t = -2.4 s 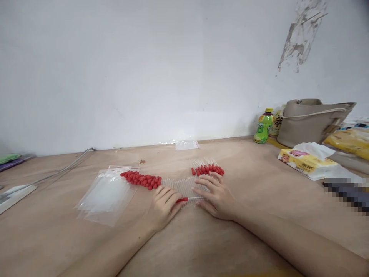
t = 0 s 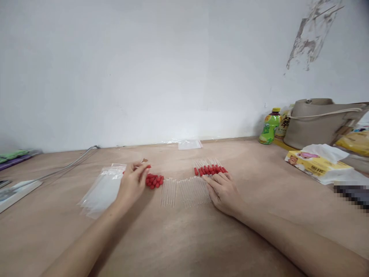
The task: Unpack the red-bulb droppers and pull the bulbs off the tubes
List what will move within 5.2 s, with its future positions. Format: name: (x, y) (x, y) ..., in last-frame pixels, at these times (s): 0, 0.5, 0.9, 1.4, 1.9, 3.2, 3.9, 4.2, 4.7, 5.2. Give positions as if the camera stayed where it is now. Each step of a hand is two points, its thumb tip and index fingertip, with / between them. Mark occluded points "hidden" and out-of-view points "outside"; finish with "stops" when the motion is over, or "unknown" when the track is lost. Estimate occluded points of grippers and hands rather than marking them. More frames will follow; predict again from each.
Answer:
red dropper bulb: (147, 167) (129, 170) (125, 165) hidden hidden hidden hidden hidden hidden hidden
clear dropper tube: (206, 178) (206, 181) (207, 191) hidden hidden hidden hidden hidden hidden hidden
left hand: (147, 171)/(150, 168) (139, 168)/(135, 169) (136, 163)/(132, 166) (191, 170)/(187, 173) (195, 170)/(191, 173) (186, 202)/(190, 199) (187, 208)/(190, 205) (186, 208)/(188, 208) stops
right hand: (209, 184)/(202, 178) (208, 182)/(205, 183) (203, 188)/(203, 188) (199, 206)/(199, 187) (186, 206)/(194, 188) (195, 202)/(193, 198) (196, 204)/(194, 205) (196, 205)/(194, 204) (197, 208)/(194, 206) (198, 210)/(194, 205)

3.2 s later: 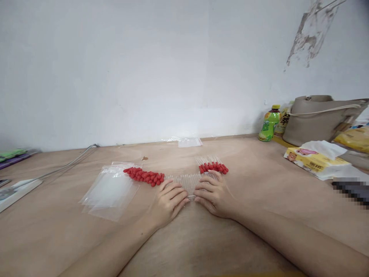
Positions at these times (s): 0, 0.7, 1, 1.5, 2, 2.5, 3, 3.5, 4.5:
red dropper bulb: (186, 198) (187, 201) (186, 203) (186, 204) (187, 205) (187, 203) (186, 204) (185, 206) (147, 175)
clear dropper tube: (193, 197) (193, 200) (193, 201) (194, 203) (194, 204) (193, 202) (193, 204) (193, 206) (210, 174)
left hand: (187, 198)/(190, 196) (188, 204)/(191, 201) (187, 204)/(189, 204) (187, 204)/(190, 205) (187, 206)/(190, 206) (188, 205)/(189, 201) (186, 206)/(187, 207) (185, 207)/(188, 208) (150, 177)/(153, 179)
right hand: (196, 199)/(194, 195) (197, 201)/(195, 201) (197, 201)/(195, 201) (198, 204)/(195, 202) (199, 207)/(195, 202) (197, 203)/(191, 202) (197, 206)/(193, 205) (201, 207)/(194, 204) (213, 176)/(210, 175)

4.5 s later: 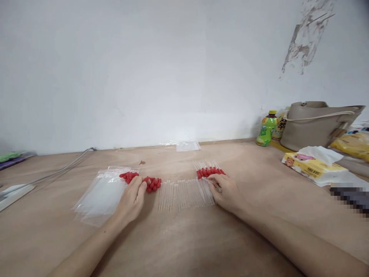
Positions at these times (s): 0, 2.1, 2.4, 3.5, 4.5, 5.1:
red dropper bulb: hidden hidden (182, 166) (183, 205) (182, 216) (159, 196)
clear dropper tube: hidden hidden (188, 156) (189, 205) (190, 215) (201, 187)
right hand: (211, 182)/(207, 181) (206, 189)/(207, 192) (208, 186)/(206, 177) (192, 208)/(185, 200) (198, 217)/(189, 212) (207, 193)/(200, 187)

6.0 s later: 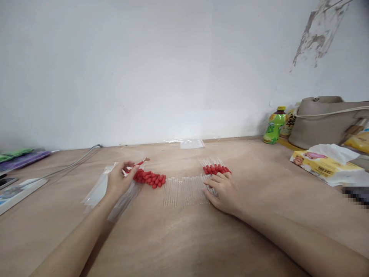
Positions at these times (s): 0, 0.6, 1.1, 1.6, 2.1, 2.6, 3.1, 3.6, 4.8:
red dropper bulb: hidden hidden hidden (213, 166) (196, 190) (194, 199) (193, 204) (192, 205) (195, 207)
clear dropper tube: hidden hidden hidden hidden (184, 189) (188, 197) (188, 204) (187, 205) (190, 208)
left hand: (138, 166)/(134, 164) (152, 177)/(152, 174) (187, 208)/(191, 189) (184, 203)/(188, 186) (181, 196)/(187, 184) (187, 201)/(191, 198) (187, 205)/(189, 205) (186, 206)/(188, 206) (185, 211)/(189, 211)
right hand: (205, 188)/(204, 186) (200, 201)/(202, 188) (212, 175)/(213, 173) (215, 166)/(212, 166) (205, 189)/(198, 186) (194, 203)/(191, 196) (195, 204)/(191, 202) (193, 205)/(193, 204) (203, 210)/(195, 206)

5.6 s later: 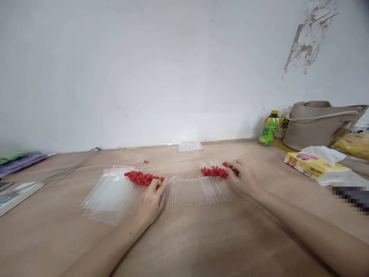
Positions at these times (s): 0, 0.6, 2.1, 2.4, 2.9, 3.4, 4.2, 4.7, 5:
red dropper bulb: (228, 165) (232, 179) hidden hidden hidden (229, 182) stops
clear dropper tube: (168, 182) (167, 192) hidden hidden hidden hidden hidden hidden hidden
red dropper bulb: hidden hidden hidden (217, 168) (215, 161) (197, 197) (194, 205) (208, 186) (235, 167)
clear dropper tube: hidden hidden hidden hidden (202, 159) (186, 198) (187, 206) (176, 195) (162, 180)
left hand: (164, 190)/(170, 180) (174, 197)/(174, 194) (183, 206)/(184, 187) (183, 206)/(184, 188) (177, 197)/(182, 183) (182, 200)/(186, 196) (181, 209)/(187, 208) (170, 201)/(175, 198) (157, 186)/(162, 180)
right hand: (227, 168)/(223, 165) (233, 182)/(231, 181) (218, 172)/(212, 167) (217, 170)/(212, 168) (218, 167)/(214, 163) (206, 200)/(198, 198) (196, 206)/(190, 204) (212, 195)/(204, 192) (229, 168)/(229, 165)

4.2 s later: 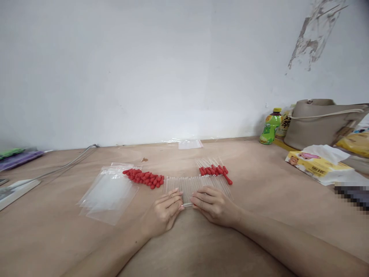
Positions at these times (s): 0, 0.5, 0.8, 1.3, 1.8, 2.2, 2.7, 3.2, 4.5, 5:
red dropper bulb: (194, 204) (209, 185) (236, 166) (239, 173) (234, 179) stops
clear dropper tube: (186, 205) (175, 194) (161, 178) (164, 187) hidden hidden hidden hidden hidden hidden
red dropper bulb: hidden hidden hidden hidden hidden (228, 168) (226, 161) (204, 193) (195, 209) (198, 211)
clear dropper tube: hidden hidden hidden hidden hidden hidden (220, 152) (191, 190) (189, 208) (191, 211)
left hand: (181, 208)/(186, 207) (169, 200)/(175, 197) (156, 184)/(161, 178) (163, 190)/(166, 187) (171, 198)/(169, 188) (172, 208)/(174, 186) (172, 209)/(174, 184) (176, 200)/(176, 181) (185, 211)/(191, 209) (184, 214)/(190, 213)
right hand: (196, 205)/(190, 203) (213, 194)/(204, 191) (229, 166)/(230, 164) (233, 176)/(233, 176) (229, 173)/(228, 177) (227, 167)/(232, 174) (220, 154)/(222, 159) (203, 192)/(201, 193) (196, 211)/(194, 207) (202, 214)/(197, 208)

